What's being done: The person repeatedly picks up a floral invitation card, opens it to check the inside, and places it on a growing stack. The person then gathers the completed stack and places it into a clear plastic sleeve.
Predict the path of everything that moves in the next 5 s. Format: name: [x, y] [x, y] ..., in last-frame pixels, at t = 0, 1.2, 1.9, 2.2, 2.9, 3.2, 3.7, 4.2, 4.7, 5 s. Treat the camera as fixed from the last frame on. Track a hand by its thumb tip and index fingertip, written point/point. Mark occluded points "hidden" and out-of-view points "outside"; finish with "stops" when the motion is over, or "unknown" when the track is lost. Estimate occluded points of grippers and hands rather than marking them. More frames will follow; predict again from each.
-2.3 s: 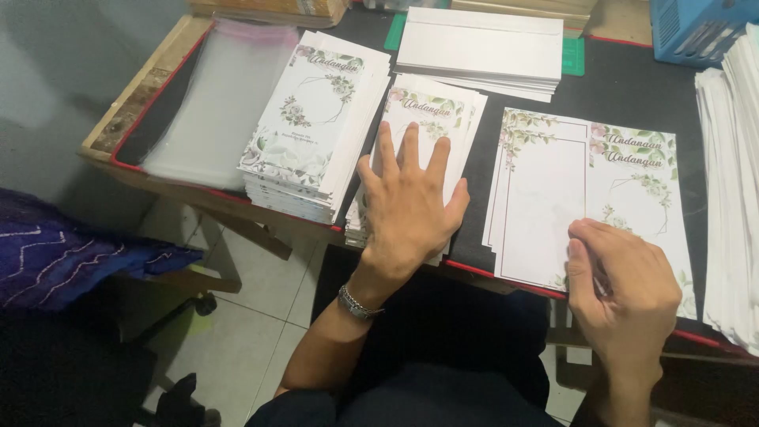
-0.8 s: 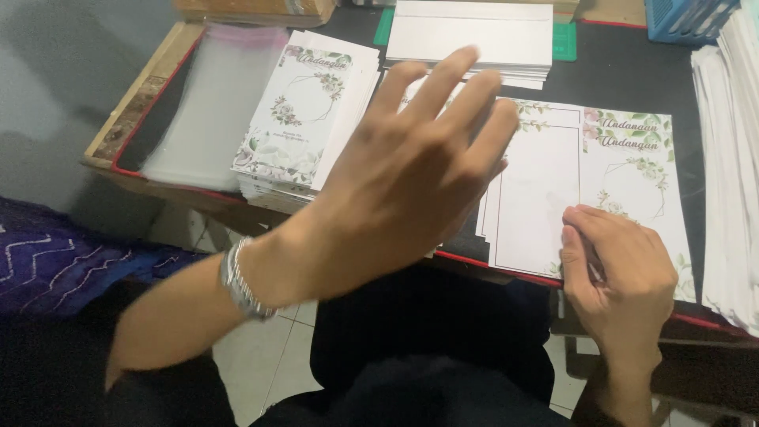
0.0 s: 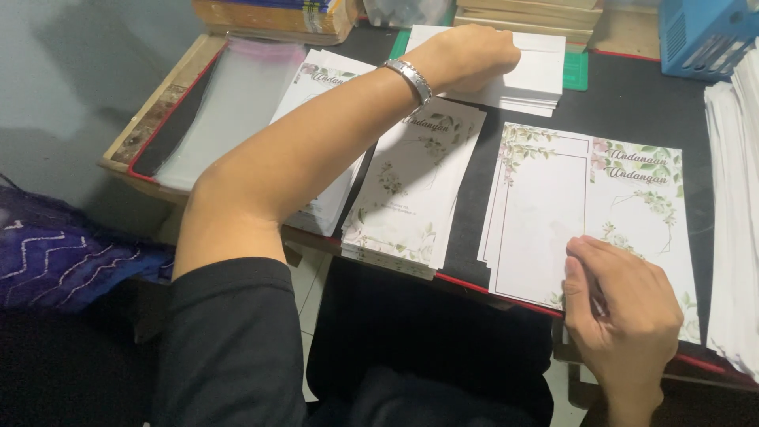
white envelope: [504, 62] [540, 2] [417, 186] [430, 193] [382, 200] [384, 218] [483, 251] [456, 261] [461, 125] [466, 114]
floral invitation card: [588, 235] [588, 235] [588, 235] [591, 236] [597, 237] [597, 240] [739, 229] [553, 259] [479, 258] [479, 242]
left hand: [483, 55]/[482, 70] [491, 5]/outside [422, 228]/[401, 183] [427, 235]/[398, 188] [366, 207]/[415, 238] [316, 200]/[416, 241] [458, 242]/[467, 221] [450, 249]/[455, 220] [438, 248]/[446, 224] [398, 244]/[406, 206]
right hand: [574, 259]/[569, 248] [575, 263]/[572, 252] [595, 324]/[581, 287] [609, 297]/[597, 292] [627, 321]/[600, 291] [644, 348]/[623, 298] [741, 335]/[733, 361] [623, 374]/[646, 331] [537, 406]/[533, 363] [521, 393]/[534, 351]

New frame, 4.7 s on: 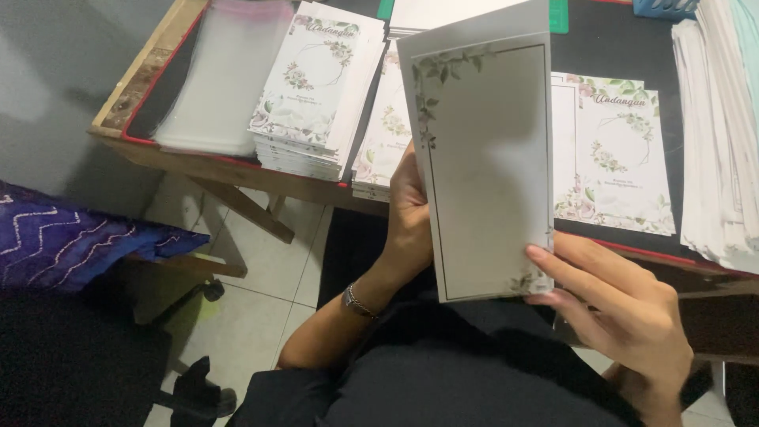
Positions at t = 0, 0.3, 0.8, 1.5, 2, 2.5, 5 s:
white envelope: [474, 30] [474, 26] [475, 18] [530, 12] hidden hidden hidden
floral invitation card: [486, 172] [485, 161] [490, 153] [529, 148] [406, 88] [425, 126] [415, 99]
floral invitation card: [587, 154] [587, 154] [587, 154] [587, 154] [587, 154] [587, 154] [594, 139]
left hand: [452, 159]/[456, 141] [416, 159]/[414, 137] [478, 166]/[430, 112] [498, 183]/[516, 159] [385, 96]/[366, 46] [402, 132]/[401, 103] unknown
right hand: [544, 290]/[540, 251] [529, 286]/[539, 245] [524, 273]/[543, 229] [488, 254]/[491, 225] [585, 190]/[599, 160] [570, 191]/[572, 168] [596, 215]/[594, 208]

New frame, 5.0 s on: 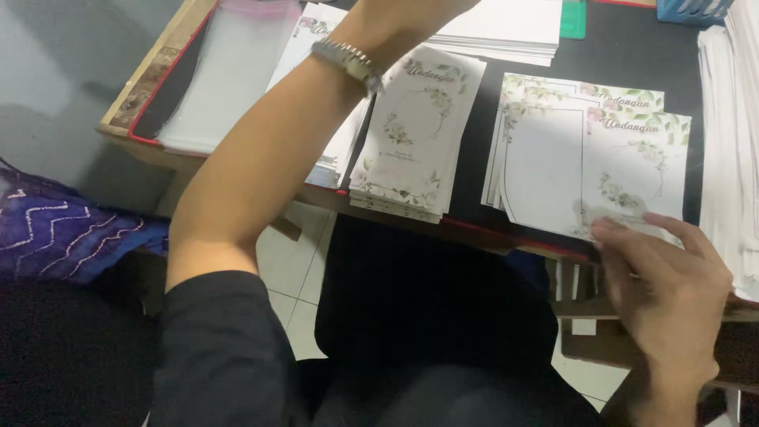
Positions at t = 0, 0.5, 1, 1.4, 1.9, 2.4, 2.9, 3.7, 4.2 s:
white envelope: hidden [427, 107] [509, 149] [498, 12] [514, 5] [504, 3] [476, 20] [516, 18] hidden
floral invitation card: [591, 176] [632, 157] [653, 179] [509, 173] [513, 167] [508, 160] [507, 167] [517, 165] [479, 97]
right hand: [603, 237]/[601, 230] [722, 236]/[708, 206] [723, 284]/[716, 278] [560, 311]/[588, 268] [548, 300]/[561, 289] [542, 296]/[555, 287] [542, 271]/[567, 243] [509, 265]/[514, 232] [566, 228]/[631, 167]

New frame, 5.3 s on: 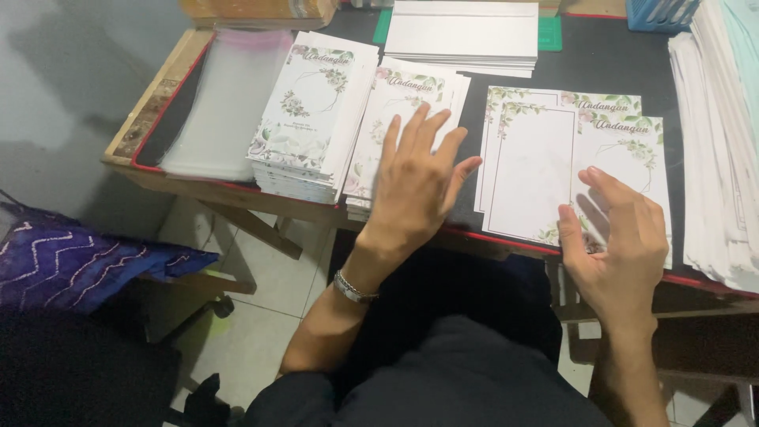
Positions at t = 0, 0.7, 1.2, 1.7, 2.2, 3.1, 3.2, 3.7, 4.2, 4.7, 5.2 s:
left hand: [475, 165]/[463, 133] [447, 161]/[427, 161] [440, 162]/[427, 164] stops
right hand: [566, 205]/[587, 176] [566, 206]/[562, 193] [567, 205]/[561, 196] stops

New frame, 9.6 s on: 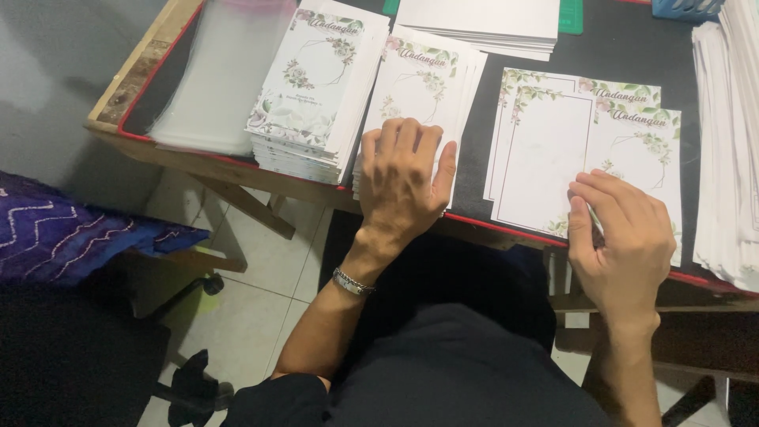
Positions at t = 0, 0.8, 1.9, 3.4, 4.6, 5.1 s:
floral invitation card: [587, 168] [587, 168] [584, 177] [604, 167] stops
white envelope: [478, 11] [478, 11] [478, 11] [480, 13] hidden [519, 25]
left hand: [453, 145]/[437, 146] [453, 145]/[437, 145] [451, 145]/[436, 145] [502, 14]/[511, 30] unknown
right hand: [580, 196]/[571, 192] [581, 197]/[571, 191] [631, 234]/[595, 217] [607, 233]/[589, 184] stops

